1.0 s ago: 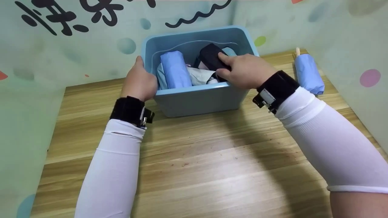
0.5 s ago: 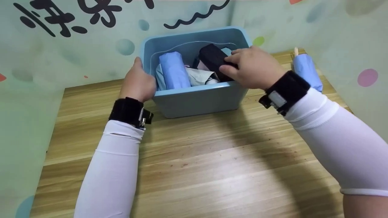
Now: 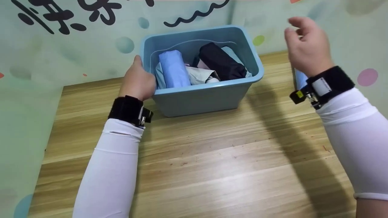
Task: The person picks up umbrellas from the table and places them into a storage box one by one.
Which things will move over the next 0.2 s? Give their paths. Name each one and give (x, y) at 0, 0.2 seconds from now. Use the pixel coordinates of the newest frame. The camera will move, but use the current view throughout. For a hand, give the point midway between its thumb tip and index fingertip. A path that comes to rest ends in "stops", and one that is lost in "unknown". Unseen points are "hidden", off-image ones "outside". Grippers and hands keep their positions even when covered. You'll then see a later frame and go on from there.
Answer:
right hand: (286, 19) (295, 25)

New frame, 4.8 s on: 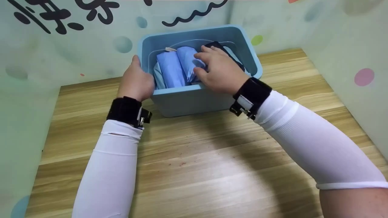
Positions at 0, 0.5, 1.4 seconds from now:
right hand: (193, 57) (212, 48) (247, 38)

